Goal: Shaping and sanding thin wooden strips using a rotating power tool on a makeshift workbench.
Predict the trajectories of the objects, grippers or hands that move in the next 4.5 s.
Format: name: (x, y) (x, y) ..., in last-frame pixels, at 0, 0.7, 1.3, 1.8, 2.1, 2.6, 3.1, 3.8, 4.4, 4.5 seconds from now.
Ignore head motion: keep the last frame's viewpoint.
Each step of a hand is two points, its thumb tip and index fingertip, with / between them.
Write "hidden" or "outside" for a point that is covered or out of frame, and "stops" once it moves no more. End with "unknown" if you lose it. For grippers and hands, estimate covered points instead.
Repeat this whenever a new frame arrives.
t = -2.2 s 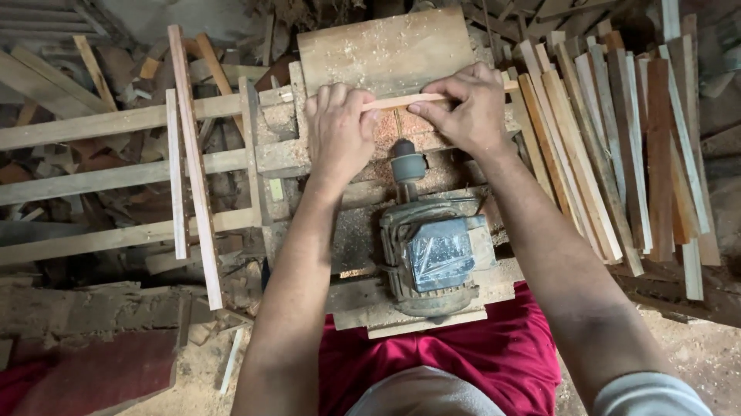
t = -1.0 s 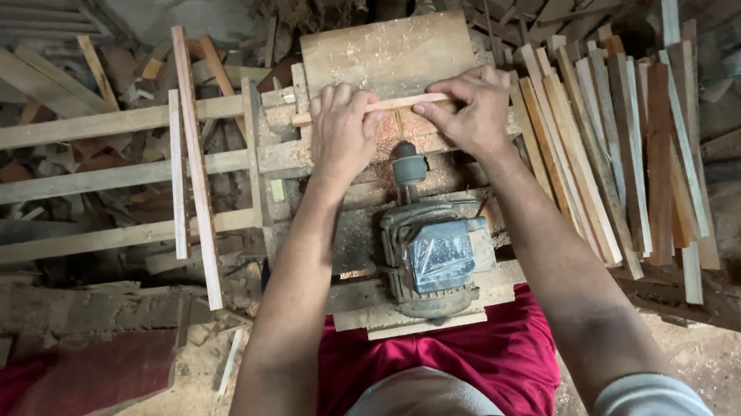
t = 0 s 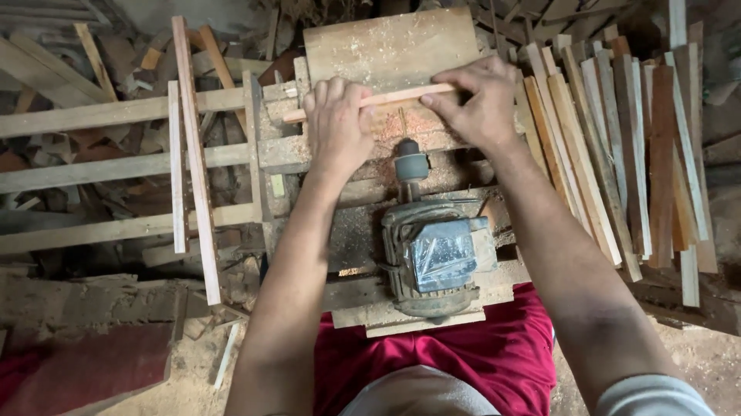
pinkish-orange wooden strip: (390, 97) (382, 105) (370, 100) (363, 105) (362, 107) (353, 105) (345, 110) (347, 114) (355, 100) (359, 106)
right hand: (423, 96)/(436, 76) (415, 103)/(426, 89) (421, 101)/(430, 80) (415, 106)/(424, 85) (415, 104)/(424, 86) (419, 100)/(426, 77) (413, 106)/(420, 86) (415, 112)/(421, 94) (423, 95)/(429, 80) (417, 107)/(424, 69)

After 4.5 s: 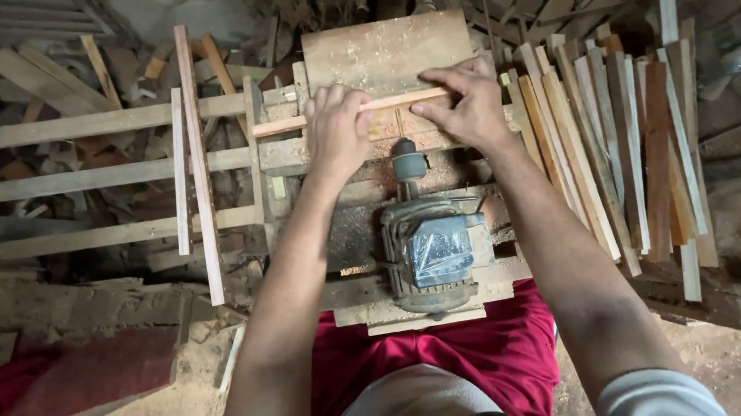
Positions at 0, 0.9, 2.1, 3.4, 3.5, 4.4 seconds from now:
pinkish-orange wooden strip: (359, 109) (365, 118) (384, 112) (397, 109) (396, 110) (352, 106)
right hand: (415, 109)/(422, 72) (420, 113)/(425, 95) (416, 109)/(424, 93) (413, 111)/(426, 90) (413, 111)/(428, 90) (424, 97)/(431, 78)

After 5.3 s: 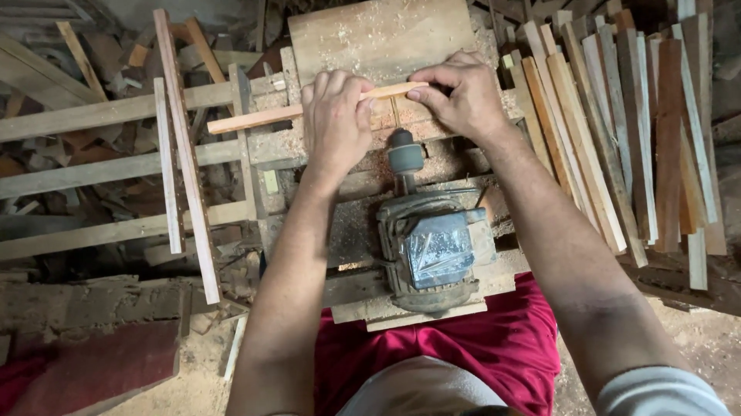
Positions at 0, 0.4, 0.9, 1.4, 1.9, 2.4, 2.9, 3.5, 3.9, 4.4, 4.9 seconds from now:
pinkish-orange wooden strip: (317, 107) (318, 110) (320, 120) (303, 108) (300, 112) (301, 115) (300, 121) (248, 143) (201, 172) (187, 157) (202, 164)
left hand: (368, 99)/(370, 92) (365, 104)/(369, 95) (366, 110)/(370, 106) (371, 98)/(375, 89) (372, 100)/(373, 94) (370, 103)/(374, 94) (368, 106)/(371, 105) (250, 127)/(246, 119) (202, 194)/(194, 193) (193, 172)/(183, 166) (391, 104)/(390, 89)
right hand: (406, 93)/(410, 75) (407, 96)/(411, 80) (413, 104)/(413, 89) (404, 98)/(407, 78) (402, 97)/(406, 80) (404, 98)/(407, 82) (407, 104)/(408, 91) (227, 98)/(252, 131) (163, 150)/(177, 153) (157, 174)/(157, 167) (405, 94)/(399, 87)

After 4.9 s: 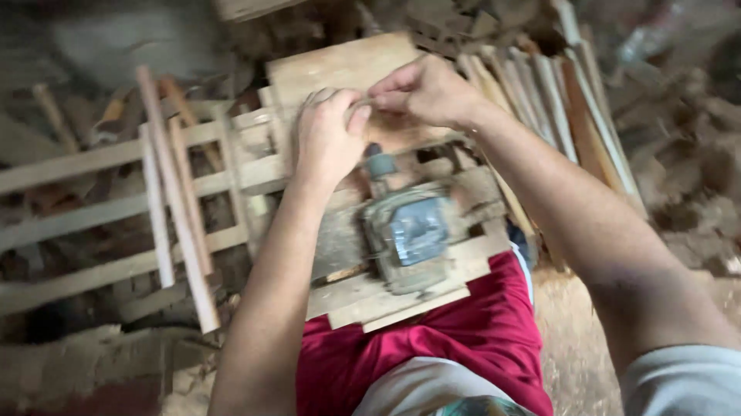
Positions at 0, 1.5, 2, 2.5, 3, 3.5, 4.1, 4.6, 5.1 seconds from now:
pale yellow wooden strip: hidden (427, 102) (420, 88) (432, 89) (431, 92) (432, 94) (434, 97) (422, 97) (419, 98)
left hand: (365, 110)/(363, 100) (343, 103)/(340, 94) (344, 114)/(340, 102) (352, 116)/(350, 100) (352, 116)/(351, 102) (355, 120)/(351, 105) (355, 123)/(354, 109) (347, 121)/(346, 107) (346, 126)/(344, 110)
right hand: (375, 102)/(370, 98) (412, 106)/(411, 93) (371, 108)/(375, 87) (376, 110)/(379, 87) (373, 111)/(376, 89) (376, 113)/(381, 92) (378, 116)/(383, 95) (383, 111)/(389, 90) (381, 112)/(389, 91)

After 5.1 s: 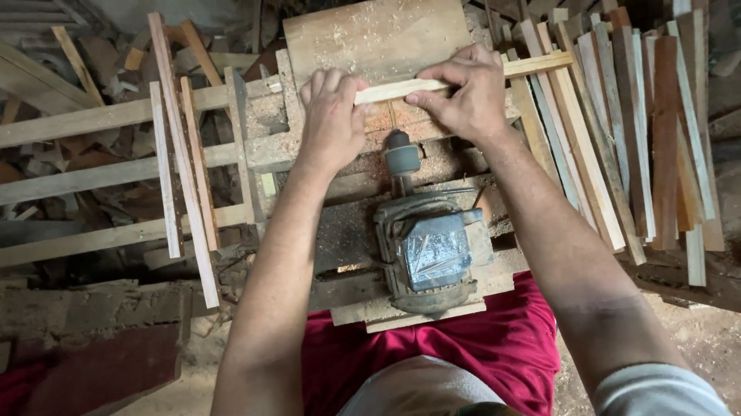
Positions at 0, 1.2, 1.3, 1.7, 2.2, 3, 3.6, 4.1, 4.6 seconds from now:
pale yellow wooden strip: (460, 77) (449, 77) (447, 78) (441, 83) (423, 80) (424, 85) (406, 84) (407, 91) (389, 87)

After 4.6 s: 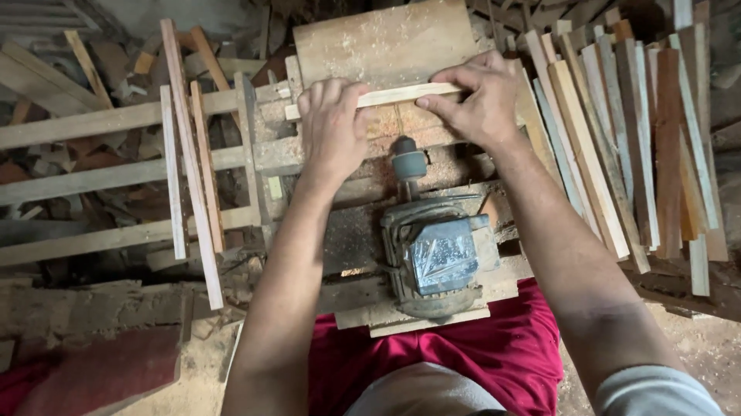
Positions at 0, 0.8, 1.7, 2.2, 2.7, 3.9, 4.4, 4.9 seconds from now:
pale yellow wooden strip: (396, 95) (395, 99) (377, 99) (378, 105) (359, 100) (344, 104) (341, 108) (327, 105)
right hand: (419, 103)/(434, 80) (419, 106)/(436, 80) (415, 104)/(426, 80) (416, 107)/(425, 85) (417, 104)/(425, 78) (411, 107)/(417, 81) (410, 107)/(416, 84) (413, 94)/(417, 69)

